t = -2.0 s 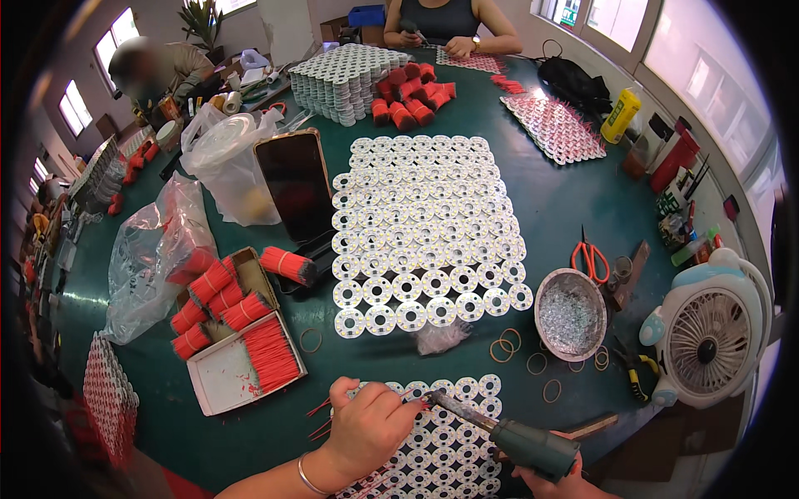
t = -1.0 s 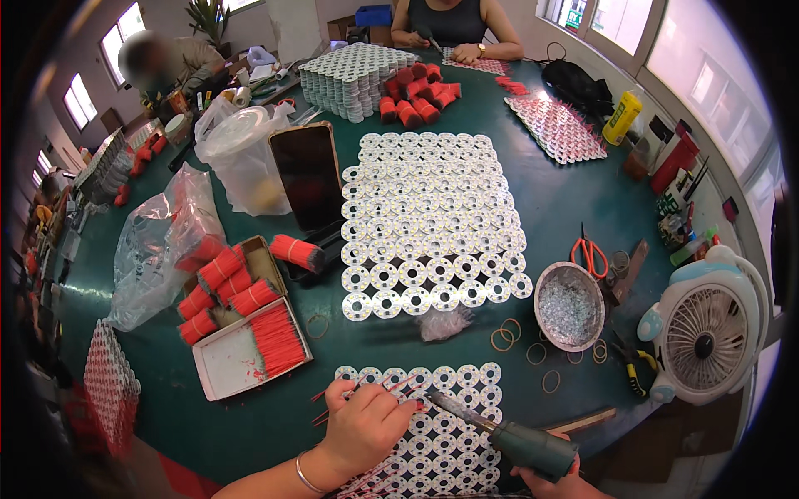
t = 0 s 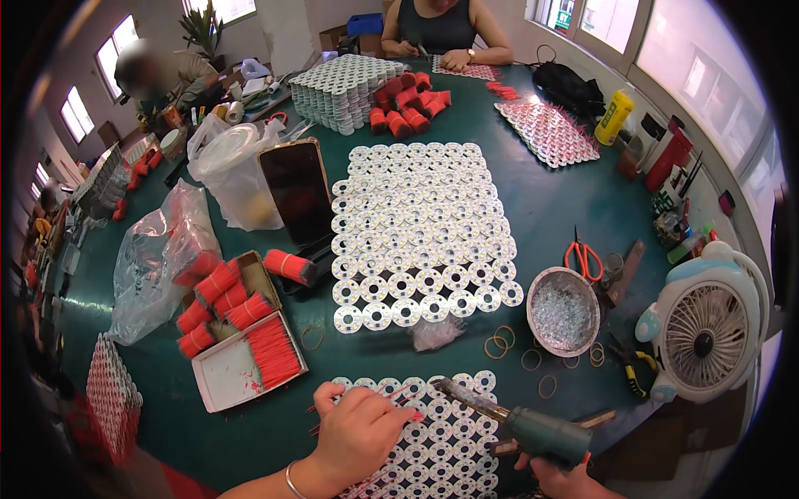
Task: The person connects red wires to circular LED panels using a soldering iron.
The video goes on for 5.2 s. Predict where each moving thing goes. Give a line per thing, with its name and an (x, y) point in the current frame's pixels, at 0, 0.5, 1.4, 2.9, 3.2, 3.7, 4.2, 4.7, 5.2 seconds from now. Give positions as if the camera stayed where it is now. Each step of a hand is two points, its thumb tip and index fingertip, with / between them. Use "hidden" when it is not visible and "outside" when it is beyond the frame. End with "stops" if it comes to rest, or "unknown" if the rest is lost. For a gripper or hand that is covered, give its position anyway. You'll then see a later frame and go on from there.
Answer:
green soldering gun: (534, 432) (515, 439) (523, 454) (519, 466) (514, 466) (537, 462) (523, 471) (520, 472) (515, 471)
small bunch of red wires: (416, 415) (417, 401) (418, 422) (414, 433) (414, 433) (412, 435) (422, 440) stops
left hand: (398, 422)/(410, 417) (403, 406)/(412, 402) (409, 430)/(412, 426) (403, 445)/(409, 436) (402, 445)/(408, 436) (401, 439)/(407, 435) (413, 448)/(415, 443) stops
right hand: (524, 454)/(522, 432) (509, 462)/(521, 432) (515, 475)/(534, 441) (509, 487)/(525, 457) (506, 489)/(526, 455) (528, 481)/(525, 454) (514, 493)/(531, 461) stops

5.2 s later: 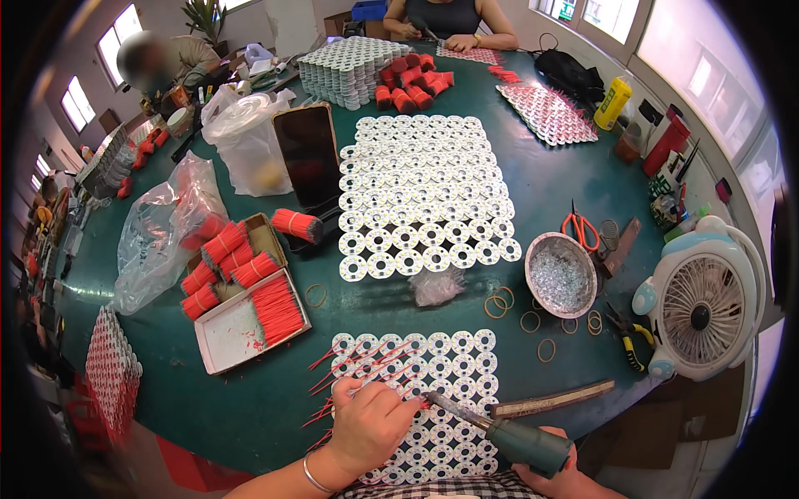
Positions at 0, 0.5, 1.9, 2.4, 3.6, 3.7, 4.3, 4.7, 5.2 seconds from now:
green soldering gun: (516, 440) (515, 439) (509, 461) (522, 460) (524, 427) (525, 428) (510, 464) (508, 465) (624, 335)
small bunch of red wires: (422, 404) (423, 405) (414, 417) (418, 422) (414, 421) (414, 421) (417, 423) (416, 420) (397, 421)
left hand: (411, 413)/(416, 405) (411, 413)/(416, 405) (403, 422)/(406, 420) (407, 428)/(410, 425) (401, 427)/(409, 422) (399, 428)/(406, 423) (405, 430)/(411, 424) (402, 430)/(410, 421) (383, 432)/(391, 424)
right hand: (508, 465)/(527, 429) (509, 464)/(526, 430) (498, 470)/(495, 460) (506, 479)/(517, 461) (521, 460)/(505, 424) (522, 462)/(507, 425) (493, 487)/(517, 458) (492, 486)/(513, 459) (613, 366)/(616, 344)

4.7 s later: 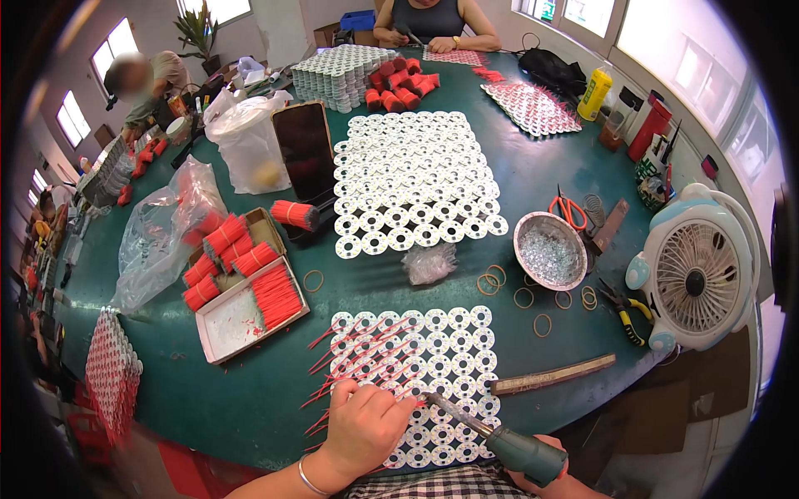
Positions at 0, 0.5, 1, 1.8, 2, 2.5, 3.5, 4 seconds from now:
green soldering gun: (514, 448) (621, 307) (521, 408) (490, 443) (532, 419) (536, 454) (530, 450) (544, 384)
small bunch of red wires: (417, 403) (398, 404) (462, 429) (445, 440) (446, 447) (416, 420) (415, 416) (394, 425)
left hand: (404, 415)/(411, 404) (385, 415)/(392, 407) (453, 432)/(466, 433) (459, 448)/(468, 443) (441, 458)/(449, 447) (399, 432)/(407, 423) (403, 431)/(411, 422) (388, 435)/(394, 426)
right hand: (500, 472)/(519, 441) (613, 338)/(613, 316) (510, 443)/(502, 400) (485, 463)/(475, 439) (533, 454)/(514, 406) (520, 477)/(516, 444) (519, 473)/(515, 448) (523, 410)/(499, 396)

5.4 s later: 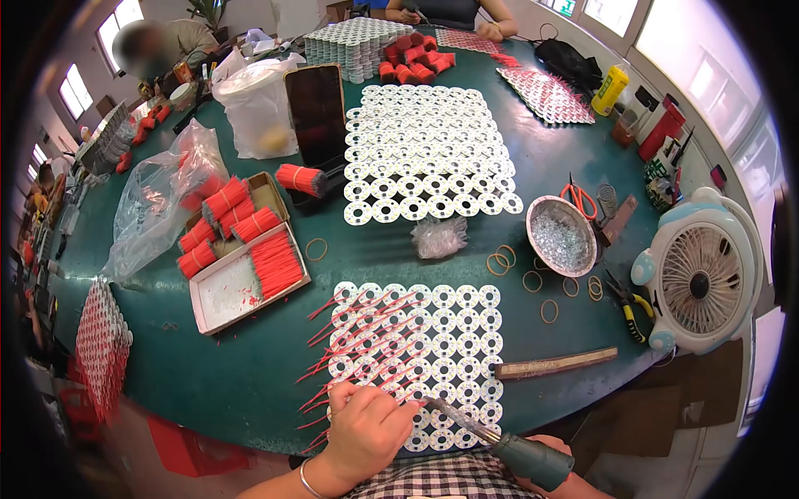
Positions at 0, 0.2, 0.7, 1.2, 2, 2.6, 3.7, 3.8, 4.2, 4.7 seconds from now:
green soldering gun: (519, 454) (539, 450) (530, 454) (520, 460) (529, 459) (521, 461) (519, 467) (522, 465) (540, 459) (528, 467)
small bunch of red wires: (418, 404) (417, 405) (412, 420) (412, 420) (416, 425) (414, 425) (408, 439) stops
left hand: (408, 419)/(415, 408) (406, 419)/(412, 410) (400, 432)/(407, 424) (403, 435)/(409, 426) (403, 436)/(413, 430) (403, 436)/(411, 430) (399, 452)/(406, 444) (399, 452)/(406, 444) (402, 454)/(409, 448) (406, 456)/(410, 449)
right hand: (509, 474)/(515, 444) (512, 467)/(518, 440) (514, 475)/(517, 459) (508, 476)/(508, 462) (514, 474)/(514, 463) (509, 476)/(510, 464) (509, 479)/(510, 469) (507, 484)/(510, 470) (523, 483)/(526, 459) (518, 488)/(517, 473)

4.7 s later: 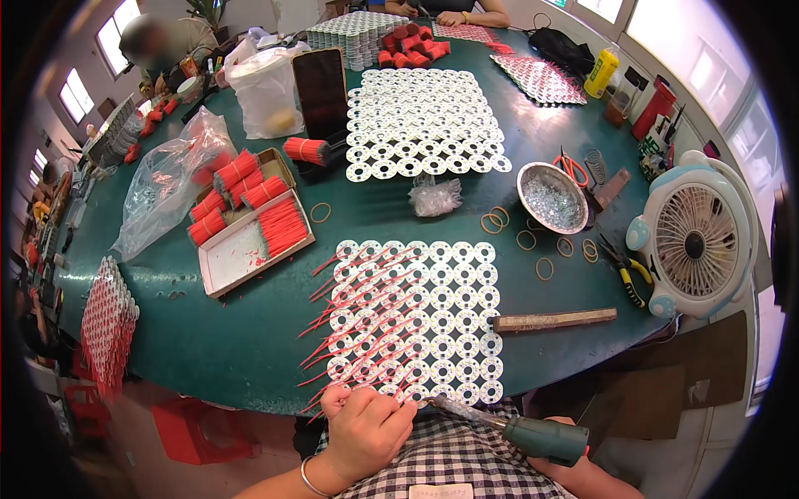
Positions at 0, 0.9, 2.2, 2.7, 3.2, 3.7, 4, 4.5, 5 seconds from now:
green soldering gun: (533, 435) (538, 337) (601, 323) stops
sheet of white circular LED panels: (416, 323) (416, 323) (397, 330) stops
flat wooden stick: (556, 321) (556, 321) (556, 321) (534, 346) stops
small bunch of red wires: hidden hidden hidden hidden hidden hidden (293, 222) (290, 214) (245, 205)
left hand: (407, 418)/(411, 410) (419, 416)/(417, 392) (476, 365)/(480, 339) (458, 375)/(464, 352) (290, 230)/(288, 221) (288, 225)/(289, 220) (289, 225)/(290, 217) (287, 216)/(285, 208) (243, 204)/(250, 199)
right hand: (524, 458)/(522, 442) (532, 371)/(516, 335) (601, 335)/(586, 315) (602, 339)/(590, 318) stops

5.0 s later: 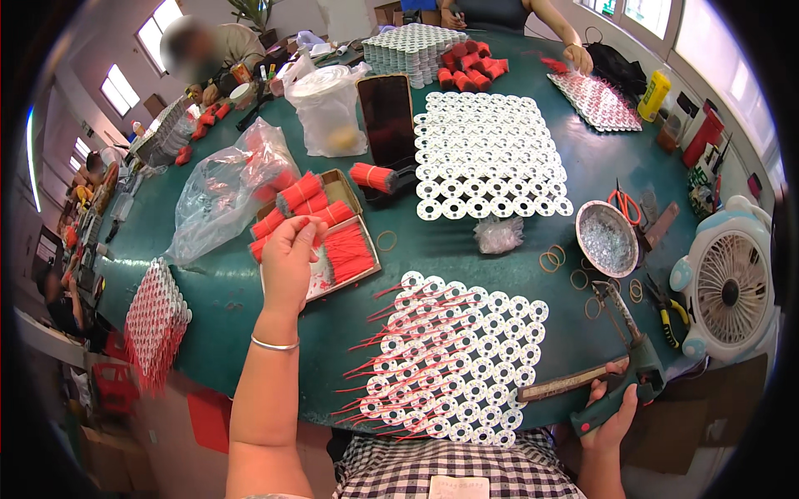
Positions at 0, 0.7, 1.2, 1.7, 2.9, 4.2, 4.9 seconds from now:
green soldering gun: (642, 362) (646, 353) (561, 346) (637, 330) (578, 353) (581, 363) (573, 356)
small bunch of red wires: (312, 227) (443, 349) (511, 375) (472, 348) (485, 306) stops
left hand: (311, 226)/(317, 220) (443, 363)/(449, 349) (512, 384)/(521, 382) (467, 354)/(473, 351) (472, 310)/(477, 306) (476, 314)/(482, 308) (477, 316)/(480, 310)
right hand: (636, 383)/(625, 361) (644, 385)/(618, 355) (555, 378)/(545, 337) (639, 360)/(618, 326) (566, 377)/(575, 353) (572, 385)/(585, 352) (565, 377)/(579, 347)

